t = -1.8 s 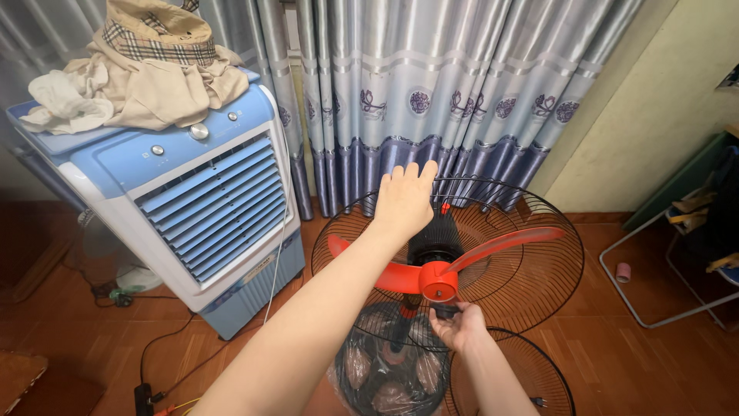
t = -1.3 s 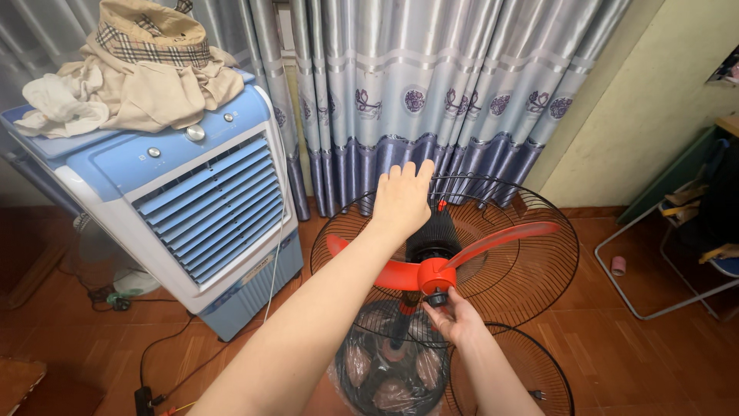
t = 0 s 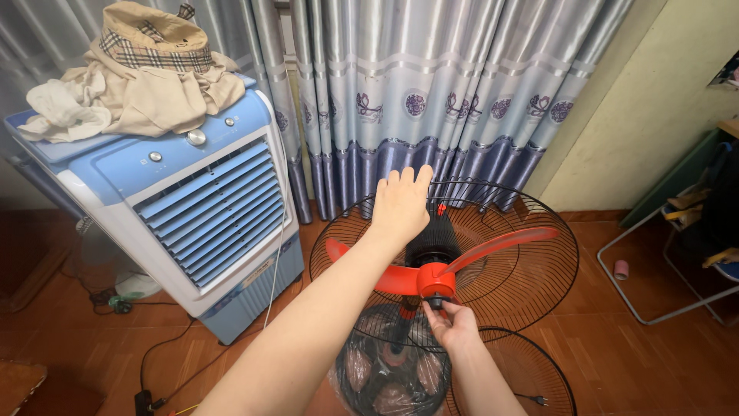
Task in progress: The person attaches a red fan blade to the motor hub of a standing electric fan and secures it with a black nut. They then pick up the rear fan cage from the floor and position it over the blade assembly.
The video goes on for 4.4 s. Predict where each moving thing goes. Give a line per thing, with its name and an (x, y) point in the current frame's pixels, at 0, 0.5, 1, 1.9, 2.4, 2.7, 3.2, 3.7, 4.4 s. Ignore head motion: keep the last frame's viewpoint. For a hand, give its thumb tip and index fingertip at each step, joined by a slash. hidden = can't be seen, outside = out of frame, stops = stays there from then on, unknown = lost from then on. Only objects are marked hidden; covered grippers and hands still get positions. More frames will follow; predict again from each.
right hand: (446, 302)/(442, 296) (446, 298)/(438, 298) (447, 299)/(442, 301) (446, 296)/(441, 298) (453, 297)/(433, 296) (455, 296)/(434, 289) (447, 291)/(431, 286) (454, 296)/(436, 290) (455, 301)/(429, 289)

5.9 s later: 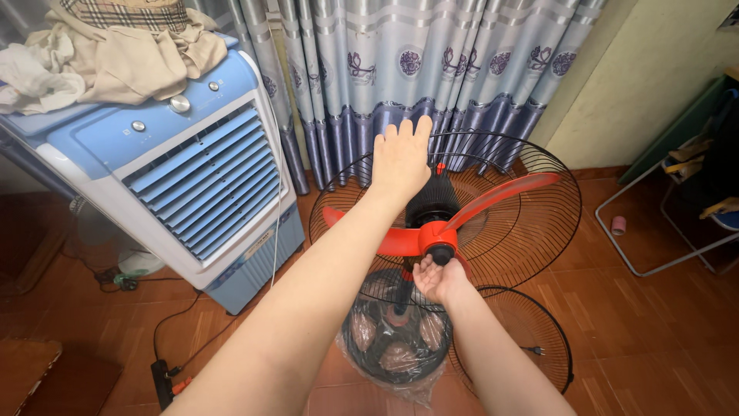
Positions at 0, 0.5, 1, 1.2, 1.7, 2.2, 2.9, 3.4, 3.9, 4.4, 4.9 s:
right hand: (455, 256)/(427, 255) (464, 252)/(422, 257) (458, 251)/(442, 250) (460, 249)/(434, 255) (460, 260)/(433, 255) (452, 259)/(429, 256) (455, 259)/(437, 253) (453, 258)/(434, 251) (443, 259)/(424, 253) (453, 261)/(437, 254) (462, 266)/(427, 250)

